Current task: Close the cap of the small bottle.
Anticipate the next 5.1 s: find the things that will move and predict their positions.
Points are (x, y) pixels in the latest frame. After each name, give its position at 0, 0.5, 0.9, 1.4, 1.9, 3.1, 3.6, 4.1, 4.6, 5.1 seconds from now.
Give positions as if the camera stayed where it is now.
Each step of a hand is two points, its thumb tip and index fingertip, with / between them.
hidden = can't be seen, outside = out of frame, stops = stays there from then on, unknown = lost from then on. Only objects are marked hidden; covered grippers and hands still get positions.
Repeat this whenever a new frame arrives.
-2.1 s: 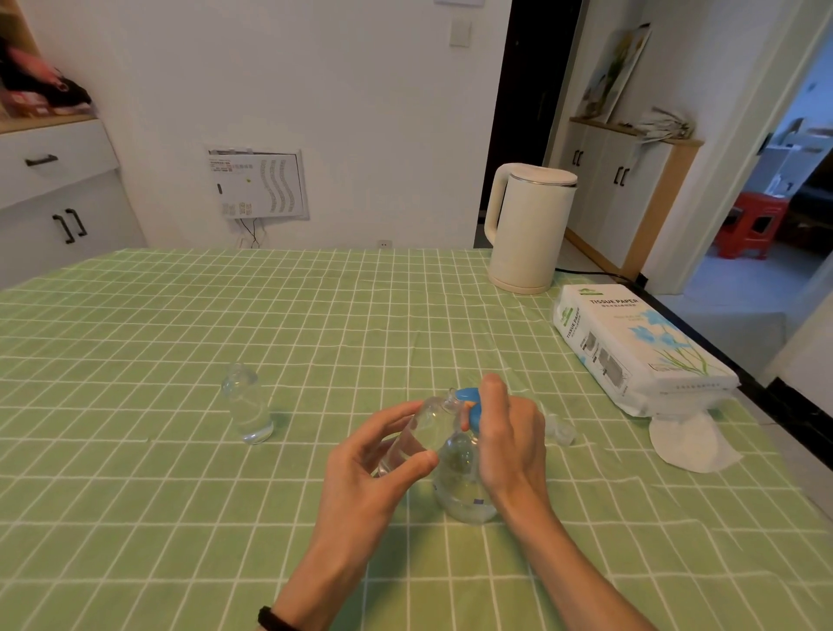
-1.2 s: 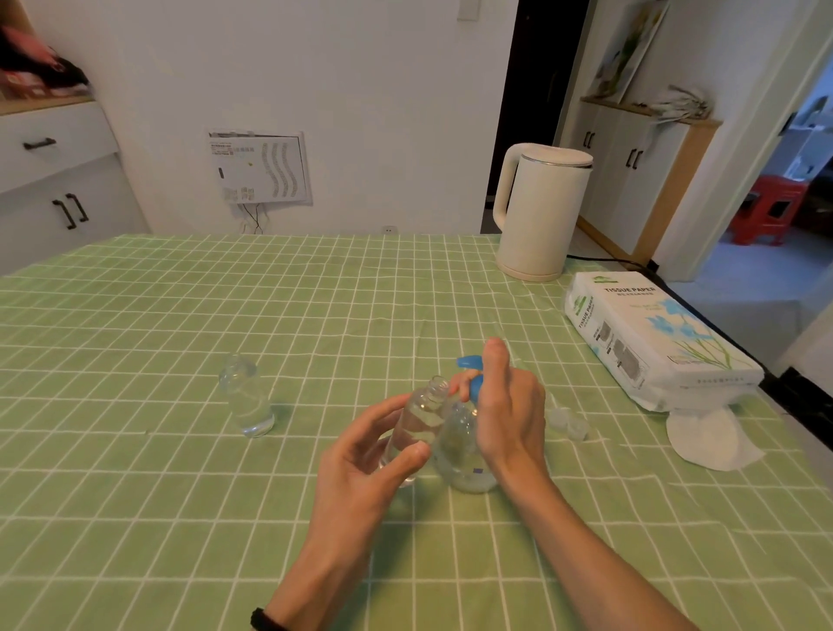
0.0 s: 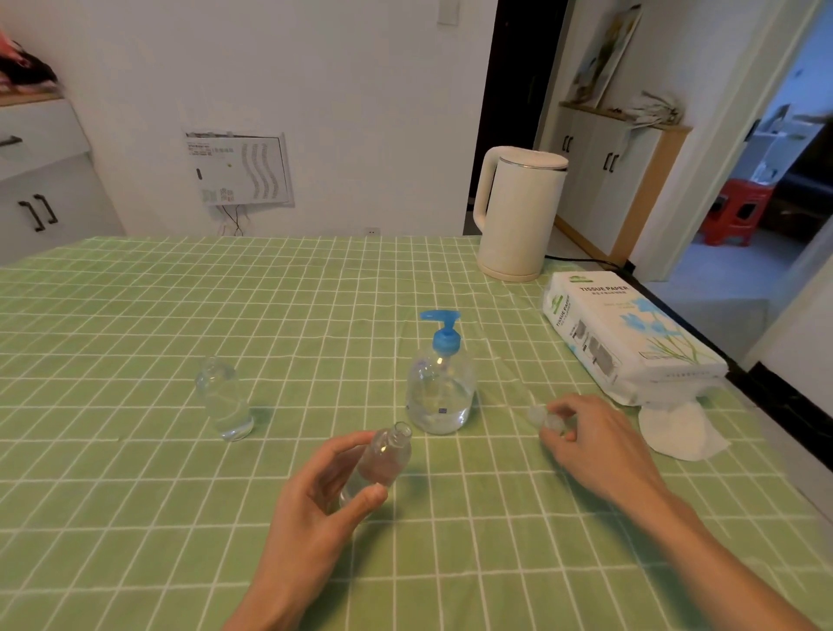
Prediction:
small clear bottle: (377, 466) (380, 480) (374, 493) (374, 498) (372, 500) (370, 486) (330, 388) (330, 379) stops
small clear bottle: (225, 402) (225, 402) (225, 402) (225, 402) (225, 402) (225, 402) (225, 402) (225, 402) (225, 402) (239, 426)
small translucent bottle cap: (554, 423) (521, 420) (429, 457) (424, 465) (421, 470) (411, 459) (328, 350) (328, 342) stops
left hand: (386, 500)/(379, 440) (393, 506)/(389, 444) (393, 515)/(395, 456) (396, 523)/(398, 459) (397, 523)/(399, 456) (388, 513)/(385, 457) (331, 403)/(326, 368) (337, 417)/(311, 364) (251, 422)/(189, 381) (262, 446)/(241, 408)
right hand: (541, 427)/(547, 409) (511, 418)/(509, 407) (429, 465)/(418, 443) (418, 481)/(408, 446) (414, 487)/(411, 443) (405, 465)/(407, 453) (518, 439)/(517, 420) (538, 431)/(544, 407) (530, 428)/(528, 400) (518, 424)/(522, 415)

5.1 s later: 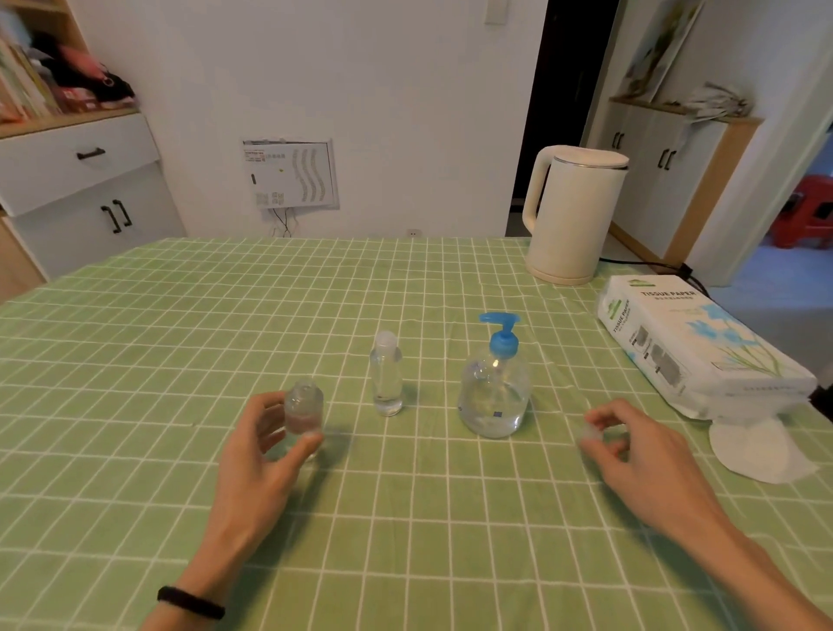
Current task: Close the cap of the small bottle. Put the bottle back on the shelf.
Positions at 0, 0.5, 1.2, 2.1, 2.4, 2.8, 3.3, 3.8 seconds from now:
small clear bottle: (303, 419) (444, 514) (453, 530) (445, 529) (443, 520) (348, 410) (356, 383) (353, 392)
small translucent bottle cap: (592, 431) (507, 493) (519, 526) (506, 515) (500, 503) (344, 376) (355, 348) (353, 358)
left hand: (323, 439)/(305, 402) (467, 544)/(454, 484) (477, 560)/(471, 500) (472, 560)/(467, 498) (466, 556)/(459, 498) (362, 433)/(351, 396) (400, 406)/(377, 342) (393, 412)/(385, 386)
right hand: (577, 433)/(581, 423) (503, 488)/(492, 465) (509, 513)/(497, 485) (496, 514)/(482, 485) (494, 505)/(489, 482) (501, 453)/(542, 386) (461, 421)/(508, 349) (467, 427)/(502, 375)

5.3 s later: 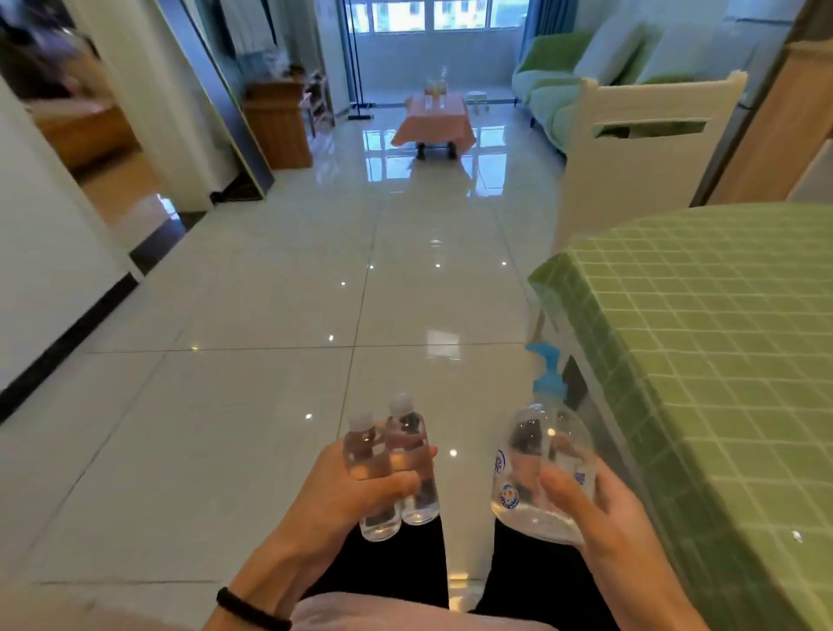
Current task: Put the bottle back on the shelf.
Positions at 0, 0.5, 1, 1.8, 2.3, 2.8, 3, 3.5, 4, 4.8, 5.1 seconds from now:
clear sanitizer bottle with blue pump: (544, 458) (472, 386) (489, 254) (505, 10) outside outside outside outside outside outside outside
small clear bottle: (411, 464) (389, 410) (409, 279) (436, 26) (451, 2) outside outside outside outside outside outside
small clear bottle: (371, 480) (360, 441) (378, 321) (408, 80) (426, 42) (468, 23) (495, 20) (577, 5) (645, 10) (769, 11) (814, 18)
small translucent bottle cap: (401, 405) (382, 364) (408, 240) outside outside outside outside outside outside outside outside
small translucent bottle cap: (361, 422) (353, 399) (377, 295) (410, 72) (426, 36) (474, 20) (504, 16) (588, 2) (659, 6) (789, 6) (831, 12)
left hand: (418, 482)/(422, 437) (396, 442)/(397, 414) (410, 321)/(414, 318) (438, 71)/(439, 94) (453, 32)/(446, 62) (483, 14)/(487, 34) (508, 11)/(512, 29) outside/(595, 19) (653, 5)/(659, 20) (772, 9)/(784, 15) (817, 21)/(825, 20)
right hand: (545, 484)/(533, 431) (474, 407)/(472, 408) (489, 293)/(491, 311) (499, 49)/(502, 85) (515, 19)/(515, 53) (517, 12)/(524, 29) (535, 21)/(542, 17) (610, 22)/(617, 26) outside/(692, 14) outside/(813, 7) outside

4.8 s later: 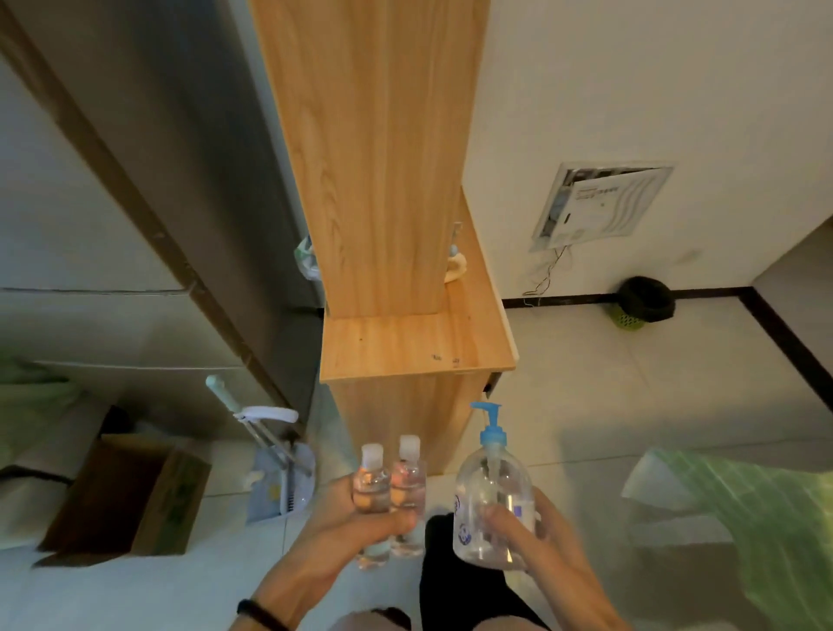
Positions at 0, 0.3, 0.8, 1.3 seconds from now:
clear sanitizer bottle with blue pump: (493, 498) (489, 377) (472, 315) (457, 311)
small clear bottle: (407, 500) (414, 390) (416, 321) (411, 315)
small clear bottle: (372, 507) (385, 398) (390, 324) (387, 319)
small translucent bottle cap: (410, 448) (414, 356) (421, 308) (414, 304)
small translucent bottle cap: (372, 455) (381, 364) (392, 310) (387, 308)
left hand: (412, 532)/(412, 488) (415, 411)/(410, 392) (419, 347)/(407, 320) (417, 336)/(406, 310)
right hand: (477, 518)/(488, 480) (482, 399)/(488, 371) (458, 342)/(475, 293) (442, 345)/(456, 290)

